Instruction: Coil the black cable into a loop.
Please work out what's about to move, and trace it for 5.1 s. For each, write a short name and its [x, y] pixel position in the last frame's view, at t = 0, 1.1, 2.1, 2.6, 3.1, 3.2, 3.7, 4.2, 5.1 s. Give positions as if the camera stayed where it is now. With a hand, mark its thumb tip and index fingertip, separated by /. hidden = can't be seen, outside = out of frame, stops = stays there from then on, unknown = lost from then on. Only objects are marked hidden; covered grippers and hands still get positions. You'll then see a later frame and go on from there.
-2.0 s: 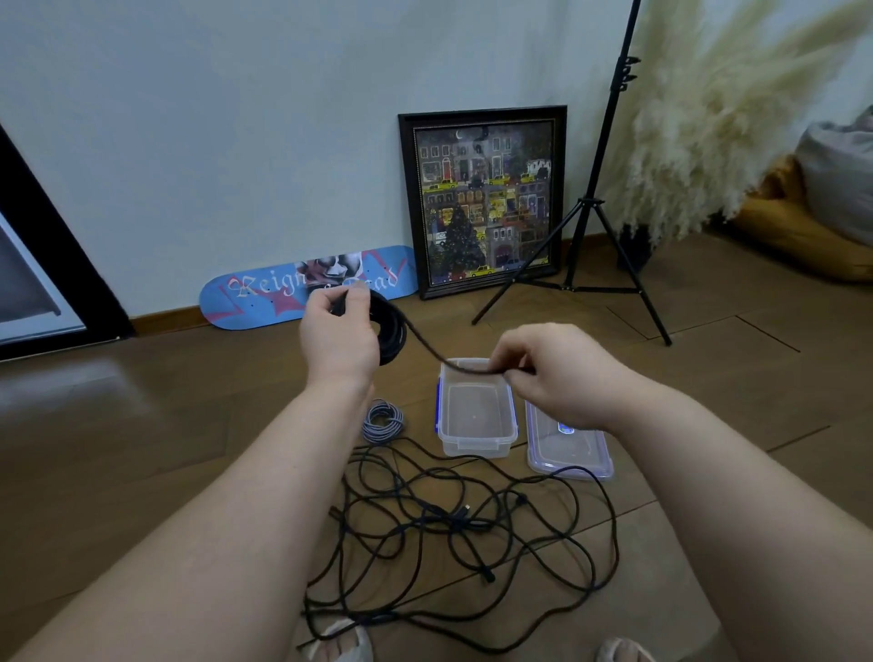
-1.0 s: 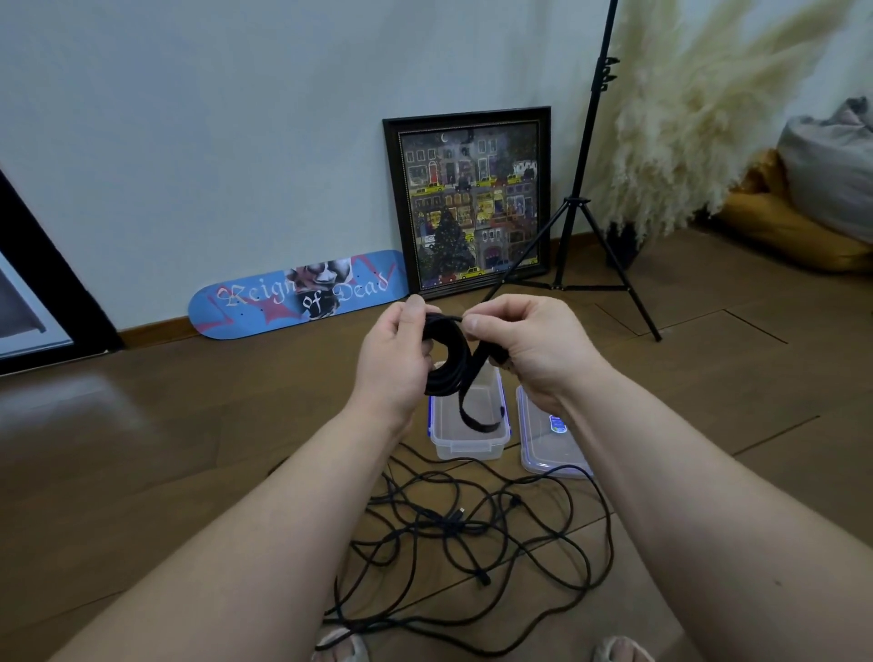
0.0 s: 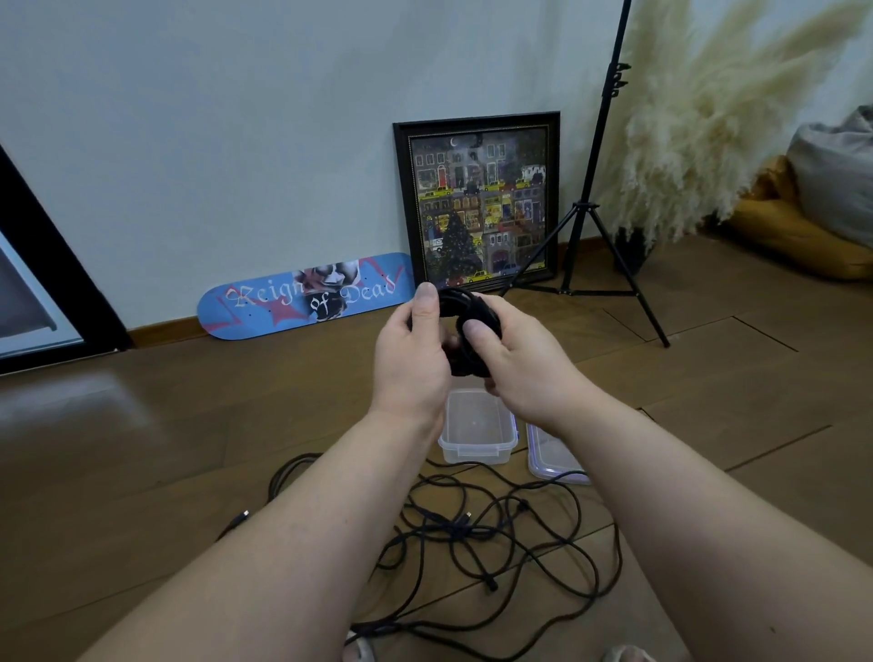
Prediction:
black USB cable with strap: [465, 332] [457, 344] [497, 367] [486, 359] [475, 360] [476, 360] [476, 358] [472, 356] [453, 359]
left hand: [424, 281]/[454, 311] [429, 281]/[434, 313] [493, 311]/[478, 331] [478, 307]/[475, 325] [459, 310]/[461, 325] [462, 311]/[461, 327] [462, 311]/[460, 323] [463, 306]/[457, 320] [449, 301]/[448, 319]
right hand: [468, 317]/[449, 295] [451, 399]/[478, 365] [517, 293]/[525, 254] [493, 347]/[485, 306] [489, 358]/[470, 310] [489, 359]/[476, 310] [489, 364]/[477, 315] [472, 355]/[483, 310] [467, 333]/[458, 334]

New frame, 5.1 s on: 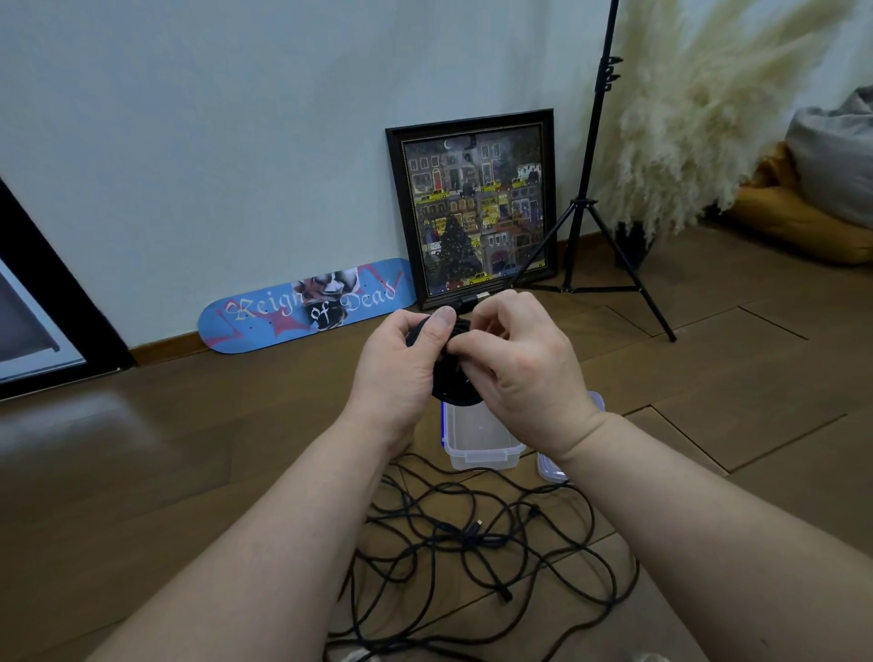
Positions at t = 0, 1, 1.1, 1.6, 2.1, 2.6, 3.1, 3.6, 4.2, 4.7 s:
black USB cable with strap: [454, 369] [453, 370] [454, 369] [464, 364] [475, 348] [461, 352] [454, 357] [458, 351] [477, 358] [490, 364]
left hand: [447, 308]/[446, 327] [449, 309]/[451, 325] [448, 308]/[449, 323] [450, 315]/[466, 302] [456, 308]/[471, 290] [423, 275]/[451, 310] [438, 294]/[448, 306] [446, 298]/[456, 298] [457, 304]/[468, 307] [473, 308]/[485, 313]
right hand: [467, 341]/[458, 342] [467, 343]/[458, 336] [468, 340]/[461, 333] [466, 335]/[461, 320] [501, 316]/[503, 320] [478, 305]/[481, 320] [468, 315]/[473, 326] [468, 313]/[465, 312] [486, 303]/[490, 303] [487, 319]/[506, 304]

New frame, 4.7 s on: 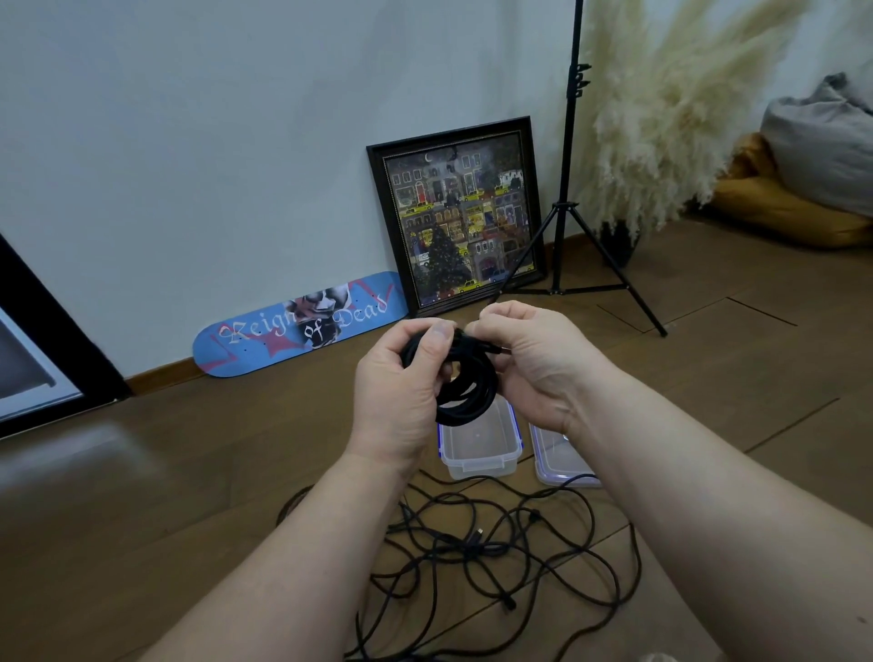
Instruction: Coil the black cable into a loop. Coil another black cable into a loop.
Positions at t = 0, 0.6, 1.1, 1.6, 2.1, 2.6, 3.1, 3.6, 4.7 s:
black USB cable with strap: [464, 378] [471, 374] [464, 342] [468, 349] [456, 353] [440, 349] [440, 360] [410, 359] [384, 441]
left hand: [444, 325]/[455, 329] [437, 305]/[442, 324] [450, 341]/[446, 319] [406, 332]/[432, 340] [425, 352]/[420, 333] [431, 349]/[431, 344] [425, 363]/[425, 349] [396, 358]/[399, 356] [377, 448]/[372, 447]
right hand: [459, 334]/[475, 319] [446, 342]/[444, 329] [472, 336]/[463, 319] [502, 360]/[471, 336] [476, 347]/[461, 351] [460, 352]/[459, 344] [454, 357]/[461, 332] [436, 364]/[439, 355] [394, 443]/[398, 438]

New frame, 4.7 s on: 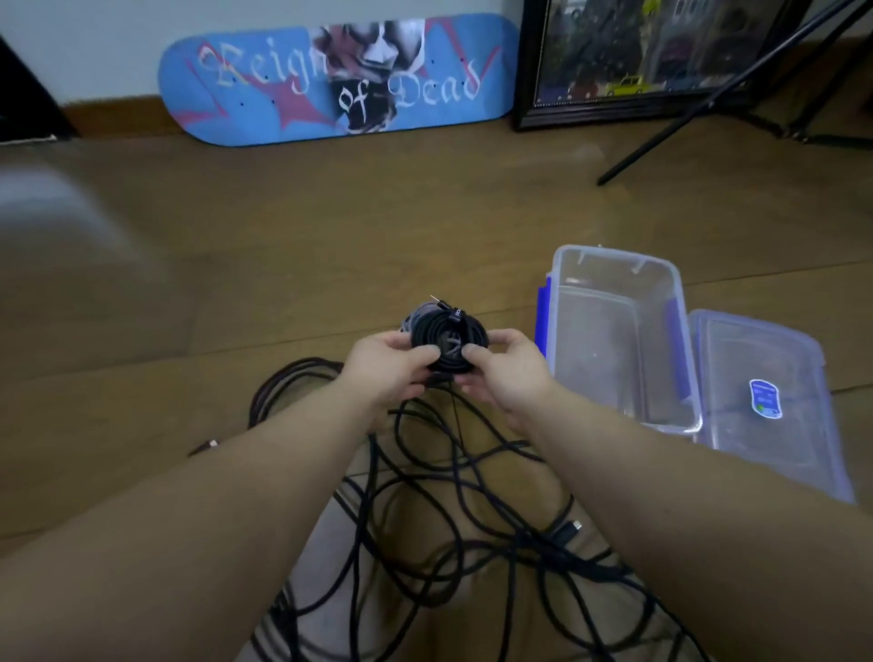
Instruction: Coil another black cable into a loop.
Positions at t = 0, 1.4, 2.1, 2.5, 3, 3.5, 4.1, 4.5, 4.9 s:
long thick black cable: [430, 546] [430, 546] [430, 546] [430, 546] [297, 567] [290, 542] [441, 566] outside outside
left hand: [436, 351]/[426, 343] [455, 441]/[441, 393] [526, 579]/[501, 572] [385, 528]/[393, 517] [152, 526]/[132, 501] [203, 492]/[193, 484] [511, 451]/[516, 465] unknown
right hand: [466, 349]/[474, 340] [600, 441]/[587, 430] [591, 571]/[572, 520] [493, 543]/[482, 524] [267, 515]/[236, 468] [243, 499]/[234, 461] [555, 509]/[555, 488] unknown

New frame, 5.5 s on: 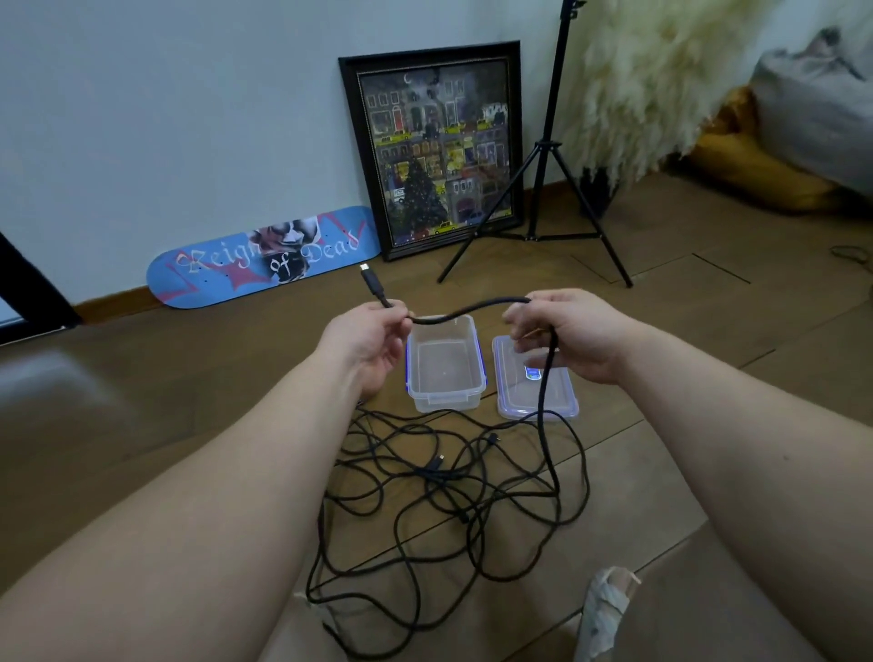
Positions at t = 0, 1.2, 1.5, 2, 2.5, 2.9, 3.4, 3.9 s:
long thick black cable: [542, 410] [532, 393] [543, 384] [571, 402] [522, 398] [526, 390] [515, 383] [507, 375]
left hand: [405, 312]/[407, 305] [453, 283]/[468, 278] [358, 250]/[369, 243] [400, 274]/[405, 268] [431, 285]/[452, 283] [455, 283]/[483, 286] [460, 263]/[487, 285] [465, 277]/[487, 279]
right hand: [511, 325]/[503, 324] [521, 271]/[522, 296] [498, 360]/[492, 345] [489, 363]/[478, 369] [476, 287]/[464, 289] [480, 267]/[480, 274] [487, 259]/[468, 276] [488, 248]/[466, 274]

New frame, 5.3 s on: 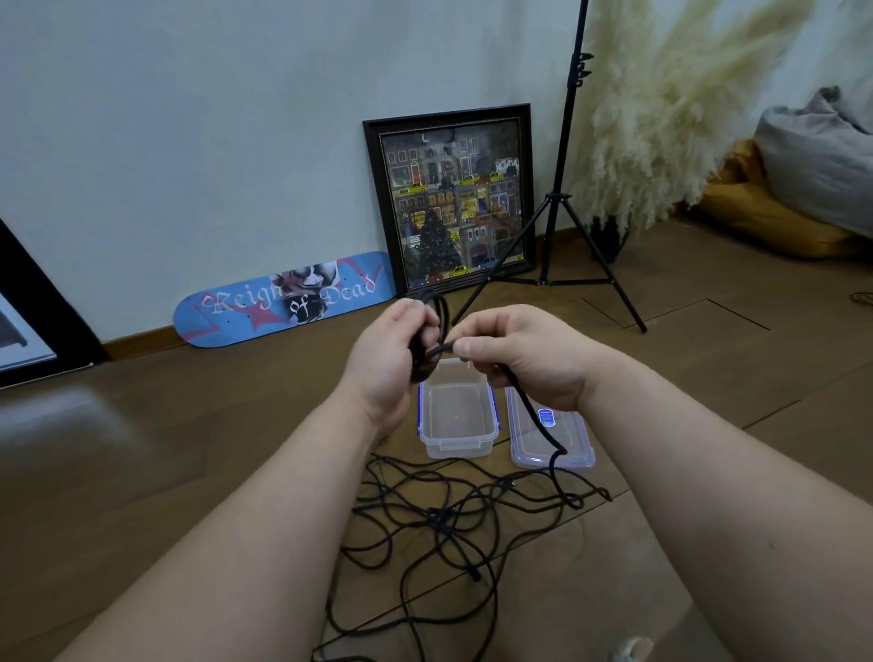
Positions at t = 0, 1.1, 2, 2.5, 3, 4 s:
long thick black cable: [516, 386] [486, 375] [475, 380] [442, 323] [442, 306] [424, 350]
left hand: [419, 305]/[435, 324] [441, 295]/[458, 334] [445, 302]/[464, 326] [341, 293]/[352, 308] [301, 308]/[306, 315] [370, 300]/[375, 323]
right hand: [454, 351]/[445, 355] [470, 311]/[478, 311] [483, 291]/[474, 322] [508, 367]/[502, 358] [505, 384]/[509, 380] [443, 353]/[431, 356]

